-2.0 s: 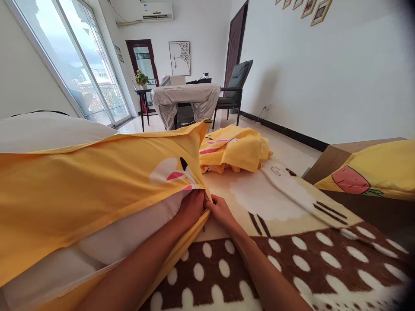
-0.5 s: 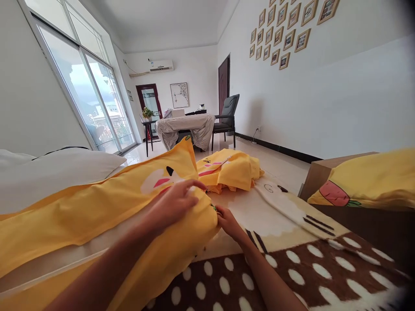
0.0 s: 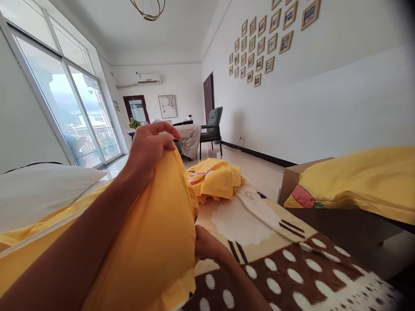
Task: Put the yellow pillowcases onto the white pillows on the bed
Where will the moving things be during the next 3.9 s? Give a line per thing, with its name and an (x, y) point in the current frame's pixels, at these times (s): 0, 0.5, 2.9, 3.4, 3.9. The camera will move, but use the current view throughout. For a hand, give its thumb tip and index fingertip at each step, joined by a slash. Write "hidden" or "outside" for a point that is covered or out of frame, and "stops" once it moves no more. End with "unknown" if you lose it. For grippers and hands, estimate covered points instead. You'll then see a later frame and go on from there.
yellow rabbit-print pillowcase: (130, 238) (134, 200) (79, 132) (75, 303) (93, 308)
left hand: (173, 149)/(177, 142) (203, 143)/(206, 147) unknown
right hand: (190, 246)/(189, 244) (165, 260)/(163, 250) (152, 72)/(151, 74) (185, 285)/(193, 270) outside

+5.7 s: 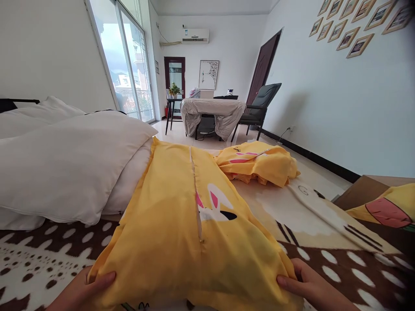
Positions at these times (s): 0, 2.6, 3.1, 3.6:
yellow rabbit-print pillowcase: (188, 225) hidden hidden (239, 181)

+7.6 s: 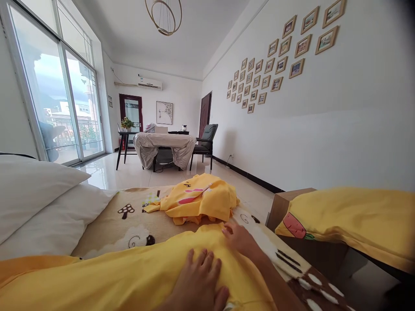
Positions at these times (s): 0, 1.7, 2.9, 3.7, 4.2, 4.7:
yellow rabbit-print pillowcase: (136, 276) (117, 284) (120, 290) (108, 301) (111, 295) (112, 302)
left hand: (228, 292)/(222, 261) (210, 302)/(224, 277) (223, 286)/(222, 253) stops
right hand: (222, 227)/(220, 229) (222, 271)/(215, 264) (221, 252)/(214, 248) (221, 248)/(214, 248) (214, 250)/(208, 243) (225, 246)/(216, 242)

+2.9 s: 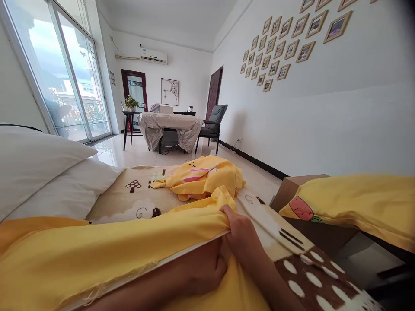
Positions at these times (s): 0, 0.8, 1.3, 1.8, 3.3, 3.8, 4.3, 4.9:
yellow rabbit-print pillowcase: (126, 251) (116, 258) (119, 254) (120, 260) (117, 258) (118, 258) (122, 259) (127, 259)
right hand: (226, 225)/(219, 221) (226, 222)/(218, 222) (218, 224)/(212, 217) (230, 220)/(221, 216) (229, 220)/(220, 215) (226, 221)/(216, 213) (230, 224)/(219, 211) (225, 229)/(215, 216)

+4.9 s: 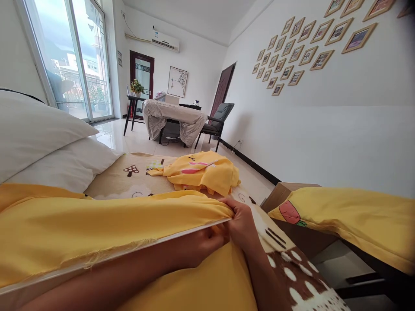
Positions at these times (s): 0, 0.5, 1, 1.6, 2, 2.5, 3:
white pillow: hidden (216, 240) (207, 243) hidden hidden hidden hidden
left hand: (224, 237)/(232, 239) (213, 230)/(220, 213) (213, 224)/(221, 223) (213, 236)/(218, 230) (213, 235)/(217, 228) (211, 233)/(220, 217) (215, 236)/(223, 219)
right hand: (217, 217)/(210, 204) (212, 219)/(207, 202) (214, 214)/(209, 189) (223, 217)/(212, 188) (221, 217)/(212, 188) (219, 217)/(209, 193) (222, 220)/(212, 213)

